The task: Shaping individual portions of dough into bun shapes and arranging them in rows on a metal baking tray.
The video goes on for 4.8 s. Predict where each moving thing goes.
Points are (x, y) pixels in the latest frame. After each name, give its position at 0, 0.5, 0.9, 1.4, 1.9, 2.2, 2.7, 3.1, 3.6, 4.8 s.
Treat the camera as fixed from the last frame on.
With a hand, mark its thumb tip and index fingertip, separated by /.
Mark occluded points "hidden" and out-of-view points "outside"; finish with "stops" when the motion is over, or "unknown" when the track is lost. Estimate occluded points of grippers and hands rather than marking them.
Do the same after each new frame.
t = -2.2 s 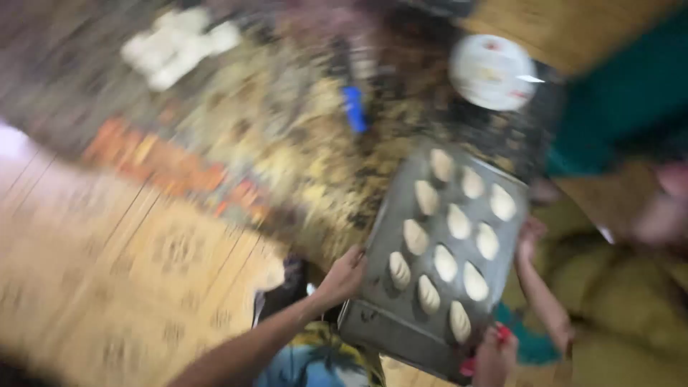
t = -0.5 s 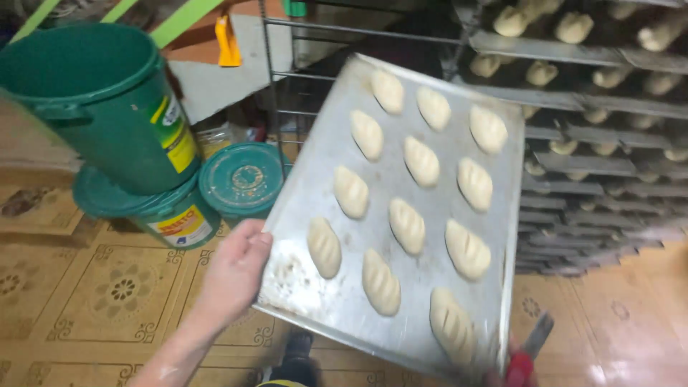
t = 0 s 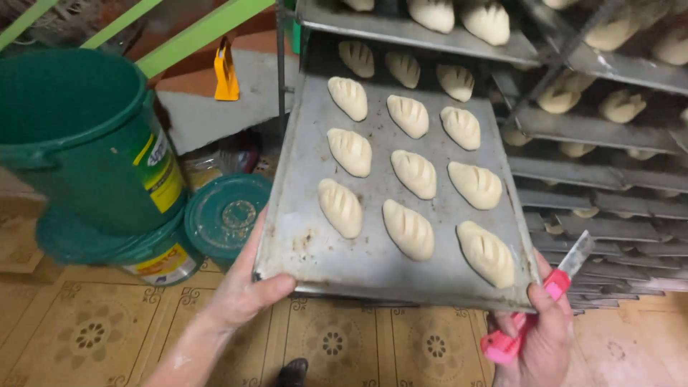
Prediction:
metal baking tray of scored buns: (396, 172) (394, 107) (349, 116) hidden hidden hidden hidden hidden hidden hidden
red-handled knife: (537, 303) (475, 142) outside outside outside outside outside stops
left hand: (291, 274)/(282, 194) (307, 90)/(314, 89) (361, 291)/(363, 288) outside outside outside outside outside outside outside
right hand: (530, 284)/(526, 249) (490, 118)/(476, 126) outside outside outside unknown

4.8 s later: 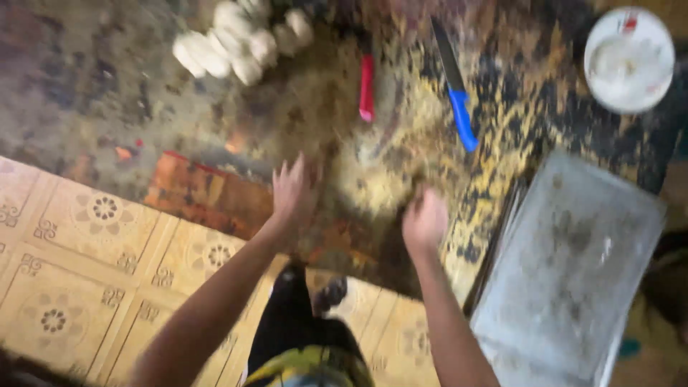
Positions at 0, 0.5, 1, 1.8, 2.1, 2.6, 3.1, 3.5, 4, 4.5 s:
dough piece: hidden hidden hidden hidden hidden (406, 200) (571, 188) stops
dough piece: hidden hidden hidden hidden hidden (322, 180) (416, 198) (600, 223) (603, 215) (603, 215)
left hand: (315, 177)/(304, 163) (301, 175)/(296, 162) (324, 156)/(316, 151) (330, 163)/(327, 151) (335, 160)/(328, 149) (336, 185)/(336, 156) (443, 213)/(431, 188) (617, 225)/(620, 203) (524, 215)/(535, 204) (271, 58)/(255, 28)
right hand: (421, 204)/(420, 202) (422, 200)/(424, 206) (407, 177)/(412, 181) (401, 172)/(405, 177) (405, 172)/(411, 169) (416, 195)/(428, 180) (600, 198)/(612, 190) (616, 233)/(635, 224) (539, 232)/(551, 222) (402, 186)/(415, 168)

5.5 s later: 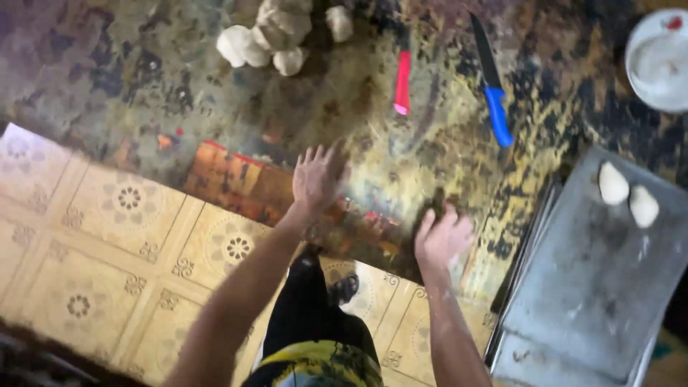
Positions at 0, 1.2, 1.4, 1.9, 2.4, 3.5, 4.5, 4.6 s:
dough piece: hidden hidden hidden hidden hidden hidden (432, 212) (455, 213)
left hand: (344, 175)/(336, 155) (342, 151)/(339, 133) (325, 168)/(321, 154) (351, 135)/(341, 118) (369, 129)/(359, 116) (379, 133)/(375, 122) (442, 218)/(434, 209) (466, 223)/(451, 211)
right hand: (425, 217)/(439, 208) (455, 196)/(455, 190) (452, 222)/(454, 219) (457, 183)/(461, 178) (446, 166)/(451, 162) (446, 167)/(449, 172) outside outside

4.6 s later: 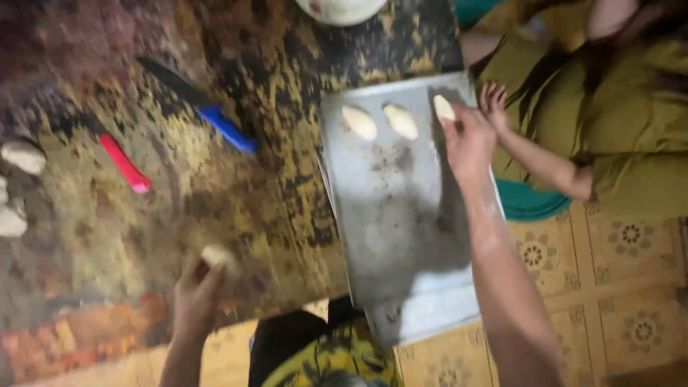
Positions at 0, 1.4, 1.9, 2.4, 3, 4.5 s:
metal baking tray: (406, 188) (413, 217) stops
dough piece: (444, 109) (446, 143) stops
dough piece: (218, 257) (373, 205) stops
left hand: (220, 266)/(217, 256) (364, 274)/(347, 247) (271, 284)/(261, 260) outside outside (125, 298)/(116, 287)
right hand: (447, 118)/(451, 106) (463, 200)/(484, 180) (406, 239)/(426, 225) (162, 250)/(167, 225) (159, 252)/(164, 225) (247, 279)/(253, 271)

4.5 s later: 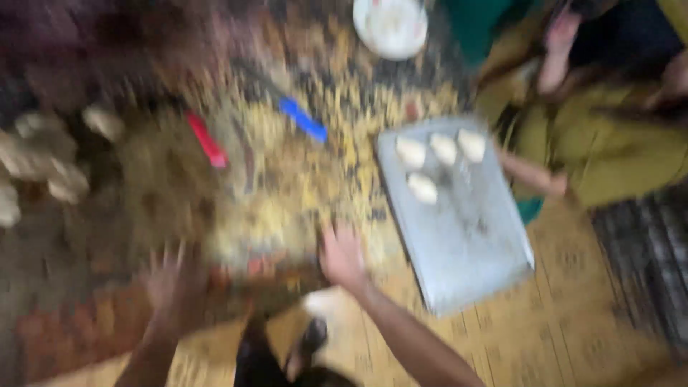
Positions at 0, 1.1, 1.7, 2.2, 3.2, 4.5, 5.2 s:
dough piece: hidden hidden hidden (301, 203) (303, 206) (453, 186) (453, 186)
dough piece: hidden hidden hidden hidden hidden (462, 197) (480, 181)
left hand: (210, 257)/(192, 251) (180, 244)/(160, 232) (186, 197)/(167, 192) (195, 193)/(185, 180) (199, 186)/(186, 174) (470, 199)/(451, 184) (349, 228)/(351, 222)
right hand: (322, 245)/(327, 238) (311, 220)/(310, 214) (288, 187)/(293, 182) (282, 170)/(288, 171) (288, 177)/(292, 173) (483, 201)/(491, 181) (373, 217)/(373, 200)

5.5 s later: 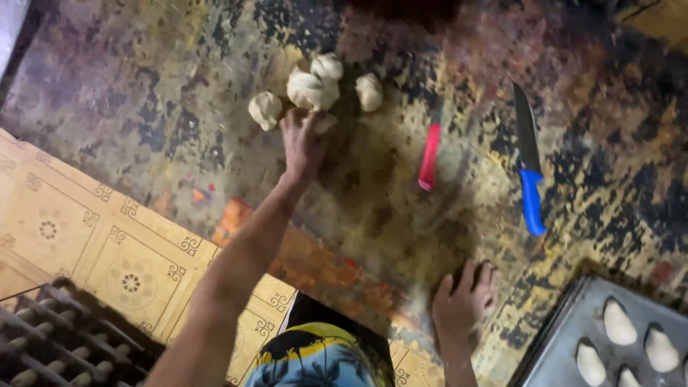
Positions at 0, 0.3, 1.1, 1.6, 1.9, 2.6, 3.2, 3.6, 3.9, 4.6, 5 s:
dough piece: hidden hidden hidden hidden hidden (486, 319) hidden hidden hidden (470, 280) (468, 277)
dough piece: (320, 123) hidden hidden hidden hidden hidden hidden hidden hidden (394, 257) hidden
left hand: (330, 138)/(323, 111) (309, 104)/(292, 67) (356, 261)/(353, 243) (380, 237)/(373, 226) (361, 245)/(361, 230) (361, 242)/(355, 238) (374, 209)/(367, 191) (381, 218)/(372, 199) (374, 233)/(369, 224) (397, 204)/(387, 197) (404, 209)/(397, 194)
right hand: (451, 275)/(471, 262) (446, 267)/(464, 252) (464, 329)/(480, 325) (482, 285)/(489, 282) (482, 317)/(496, 301) (493, 323)/(491, 311) (504, 284)/(506, 283) (482, 273)/(485, 274) (467, 285)/(480, 285) (493, 249)/(495, 248) (493, 248)/(499, 247)

